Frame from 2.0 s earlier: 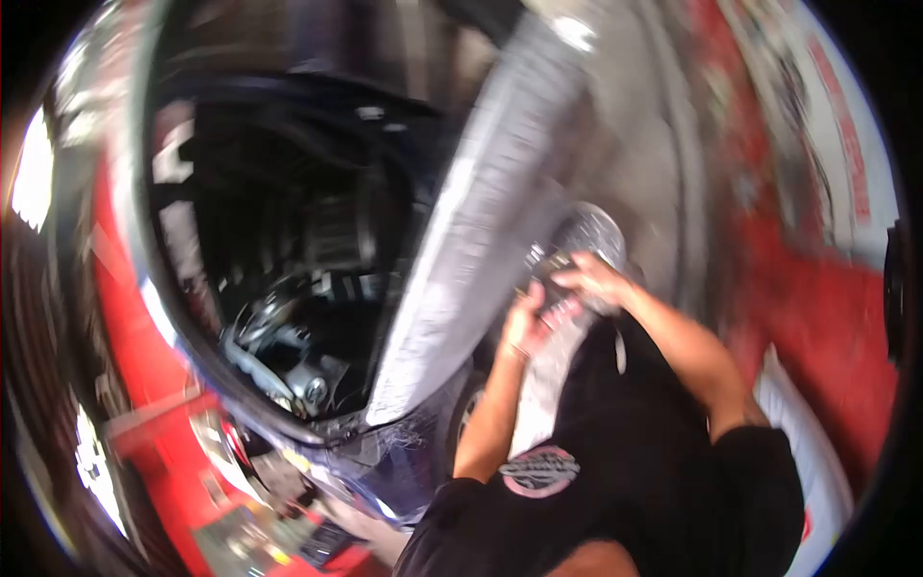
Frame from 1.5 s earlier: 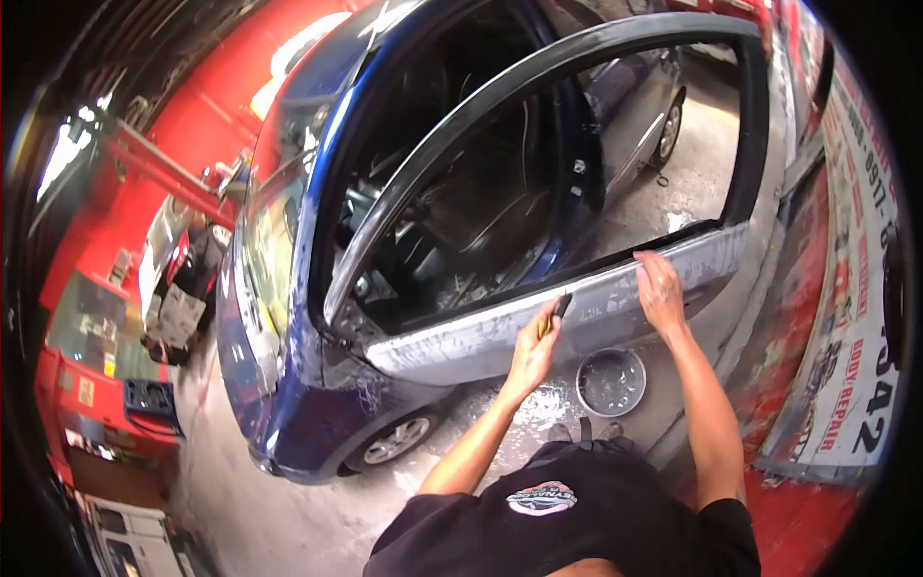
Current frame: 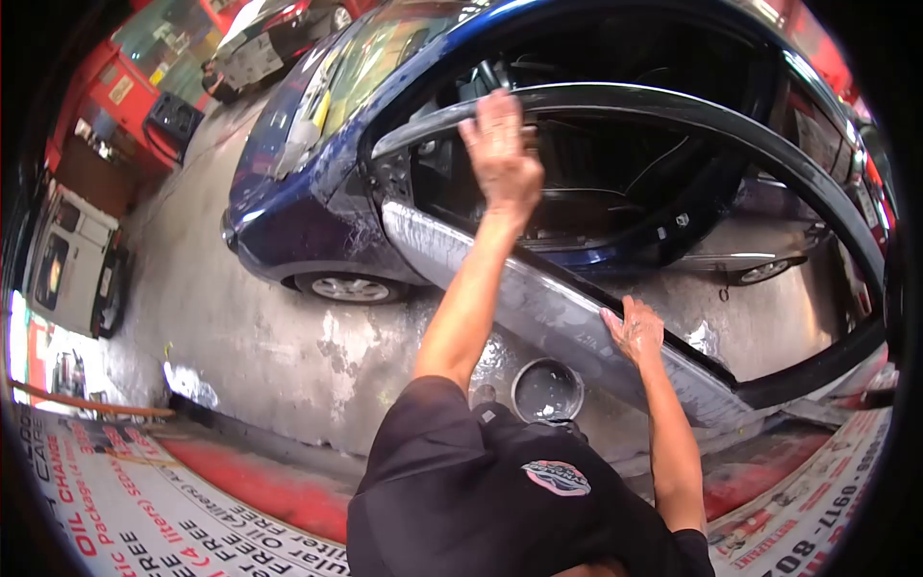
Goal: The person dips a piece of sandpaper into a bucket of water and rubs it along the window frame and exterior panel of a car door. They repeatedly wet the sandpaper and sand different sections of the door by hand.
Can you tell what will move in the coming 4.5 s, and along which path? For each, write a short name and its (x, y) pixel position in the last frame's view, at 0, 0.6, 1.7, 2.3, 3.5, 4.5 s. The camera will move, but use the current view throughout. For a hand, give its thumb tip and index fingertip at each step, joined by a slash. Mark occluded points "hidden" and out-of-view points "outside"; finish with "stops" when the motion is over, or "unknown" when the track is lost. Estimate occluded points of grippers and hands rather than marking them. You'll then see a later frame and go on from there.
black sandpaper on a yellow sanding block: (528, 138) (640, 140) (513, 135) (557, 138) (522, 149) (528, 150)
left hand: (534, 134)/(517, 96) (621, 154)/(624, 95) (509, 138)/(487, 101) (542, 146)/(539, 100) (518, 149)/(504, 113) (520, 150)/(510, 113)

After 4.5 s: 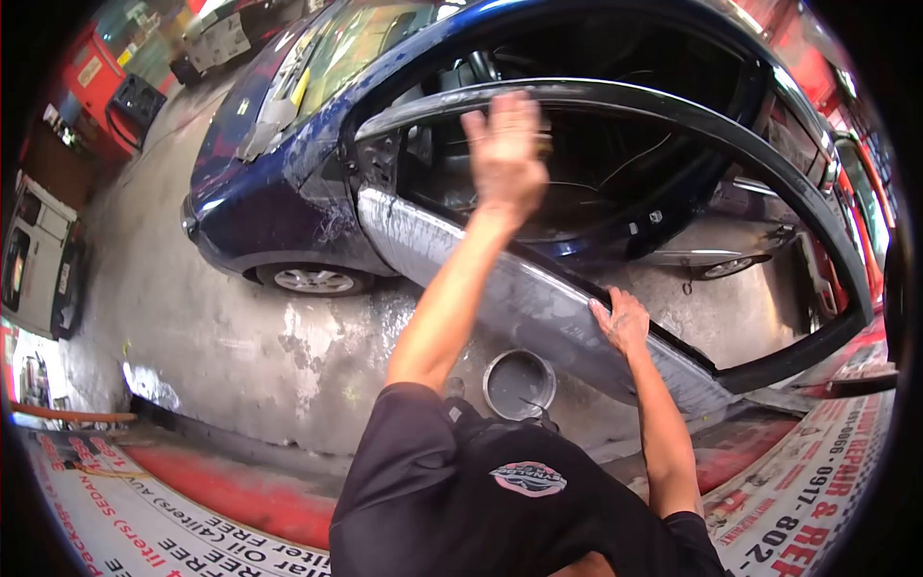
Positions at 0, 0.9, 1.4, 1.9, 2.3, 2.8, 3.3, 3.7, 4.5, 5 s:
black sandpaper on a yellow sanding block: (542, 141) (495, 128) (541, 124) (448, 133) (418, 132) (419, 125) (395, 133) (396, 134) (379, 135) (400, 135)
left hand: (533, 140)/(528, 102) (493, 116)/(467, 96) (535, 139)/(520, 95) (446, 128)/(421, 105) (417, 128)/(400, 113) (416, 122)/(396, 112) (395, 136)/(378, 117) (399, 136)/(381, 115) (380, 136)/(367, 120) (401, 135)/(384, 121)

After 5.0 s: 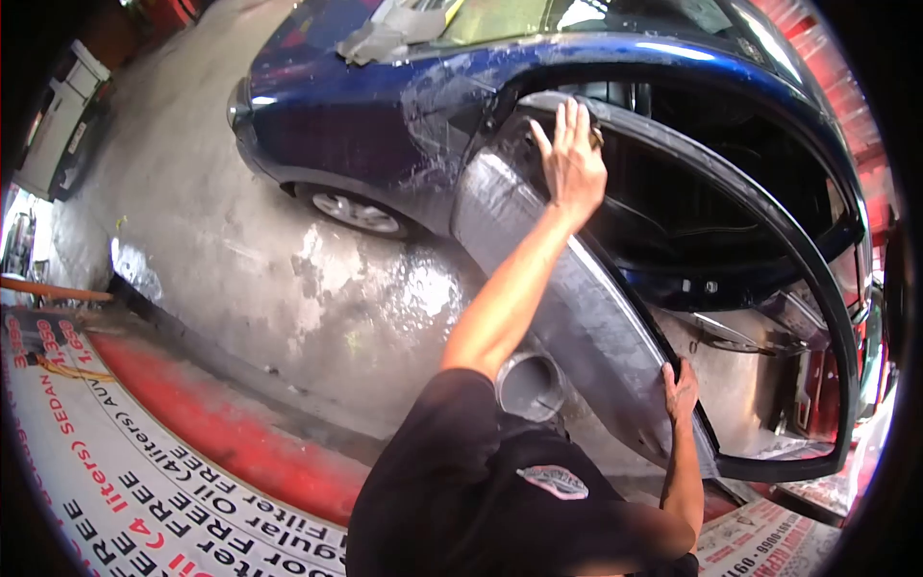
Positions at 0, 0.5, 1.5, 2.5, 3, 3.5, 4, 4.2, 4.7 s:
black sandpaper on a yellow sanding block: (594, 136) (553, 120) (592, 132) (620, 144) (659, 160) (694, 185) (634, 149) (715, 210) (640, 167)
left hand: (596, 137)/(580, 109) (555, 117)/(531, 101) (593, 126)/(556, 113) (620, 144)/(606, 109) (658, 157)/(647, 119) (680, 187)/(693, 146) (632, 153)/(631, 114) (702, 212)/(715, 168) (644, 163)/(633, 125)

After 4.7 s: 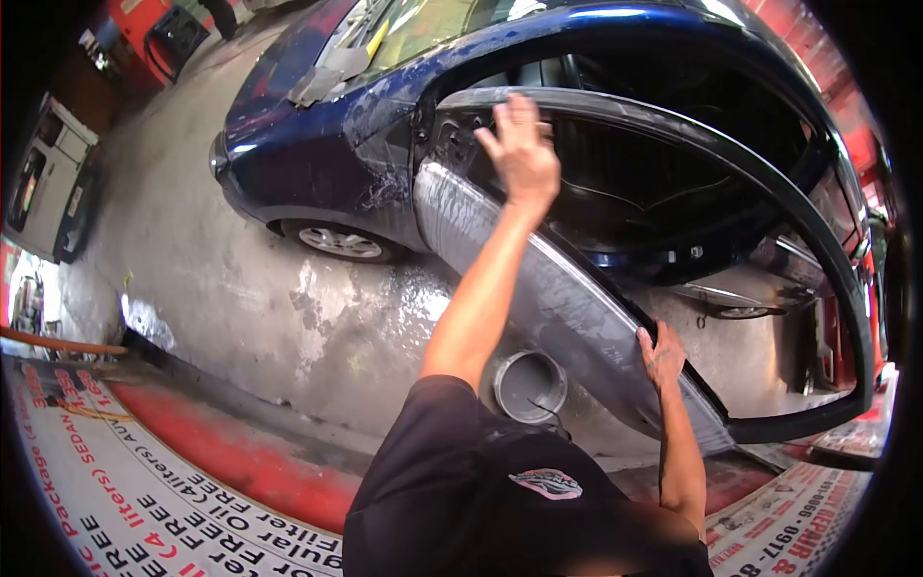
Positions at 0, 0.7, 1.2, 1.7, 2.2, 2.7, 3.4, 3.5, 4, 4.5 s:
black sandpaper on a yellow sanding block: (544, 133) (581, 145) (703, 279) (684, 309) (650, 319) (649, 321) (658, 309) (685, 311) (663, 347) (780, 394)
left hand: (545, 128)/(527, 97) (579, 147)/(567, 107) (701, 276)/(722, 248) (720, 257)/(721, 194) (534, 124)/(484, 86) (688, 197)/(663, 118) (509, 186)/(491, 155) (560, 241)/(558, 218) (645, 326)/(644, 325) (664, 318)/(664, 303)
right hand: (643, 329)/(656, 320) (643, 330)/(656, 320) (648, 329)/(659, 316) (680, 304)/(673, 297) (651, 321)/(656, 309) (645, 314)/(649, 311) (661, 310)/(662, 307) (681, 309)/(677, 303) (674, 369)/(670, 340) (773, 408)/(790, 385)

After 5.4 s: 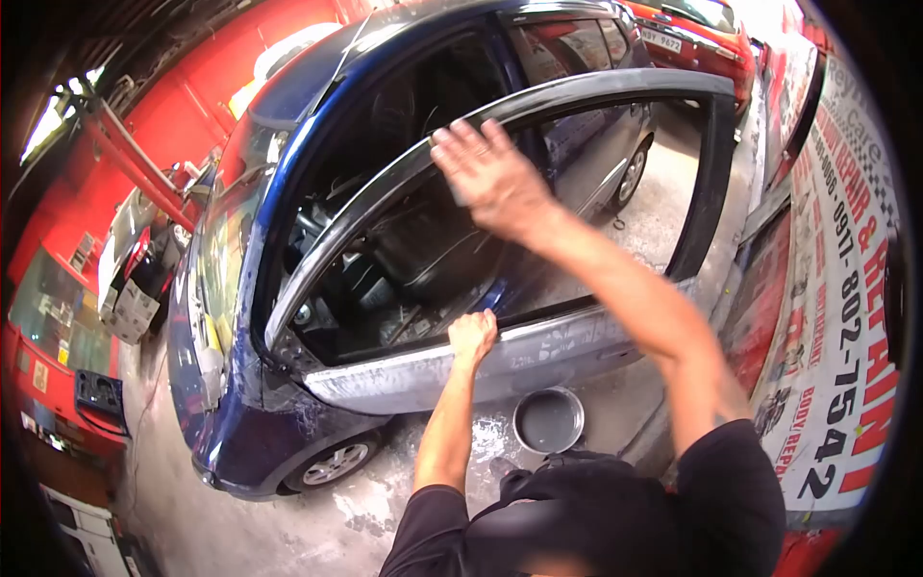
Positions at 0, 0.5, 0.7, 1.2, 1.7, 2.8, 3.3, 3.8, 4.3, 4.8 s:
black sandpaper on a yellow sanding block: (459, 180) hidden hidden hidden (349, 229) (458, 160) hidden hidden hidden (425, 139)
left hand: (488, 309)/(481, 326) (487, 309)/(481, 325) (488, 308)/(482, 324) (487, 308)/(482, 325) (488, 310)/(483, 328) (475, 313)/(470, 330) (474, 308)/(469, 325) stops
right hand: (470, 181)/(440, 144) (493, 175)/(448, 141) (501, 154)/(488, 113) (420, 198)/(393, 162) (375, 259)/(349, 236) (483, 170)/(443, 167) (453, 174)/(409, 166) (430, 196)/(392, 198) (450, 175)/(411, 166) (473, 164)/(433, 160)

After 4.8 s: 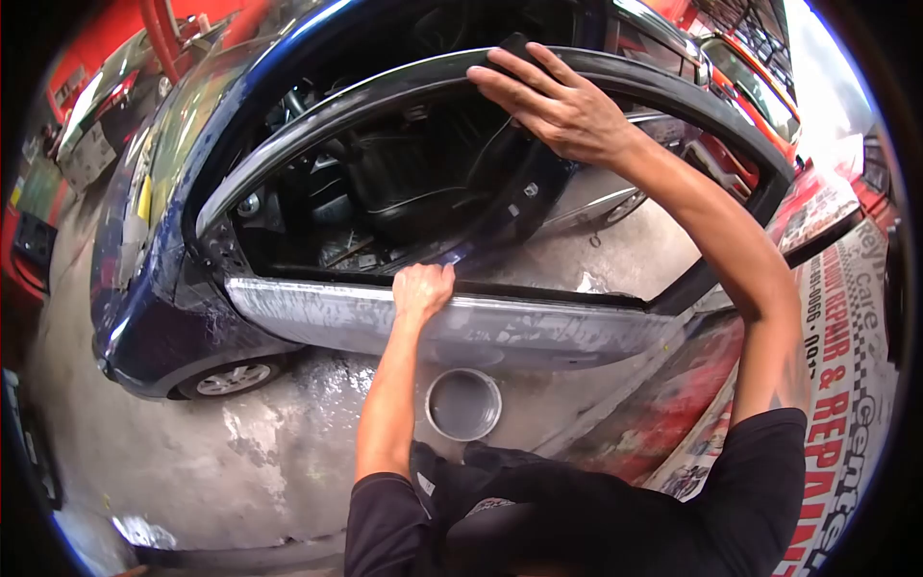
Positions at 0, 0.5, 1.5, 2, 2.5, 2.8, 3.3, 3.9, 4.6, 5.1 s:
black sandpaper on a yellow sanding block: (512, 55) (482, 55) (409, 113) (377, 143) (353, 140) (340, 139) (317, 137) hidden hidden (255, 171)
left hand: (452, 265)/(436, 282) (449, 268)/(434, 284) (443, 264)/(434, 284) (444, 275)/(435, 291) (443, 276)/(434, 294) stops
right hand: (550, 111)/(510, 81) (514, 106)/(465, 88) (365, 146)/(321, 125) (385, 170)/(356, 122) (315, 190)/(300, 141) (352, 175)/(340, 127) (330, 189)/(309, 143) (328, 185)/(314, 135) (330, 183)/(316, 140) (261, 220)/(247, 185)

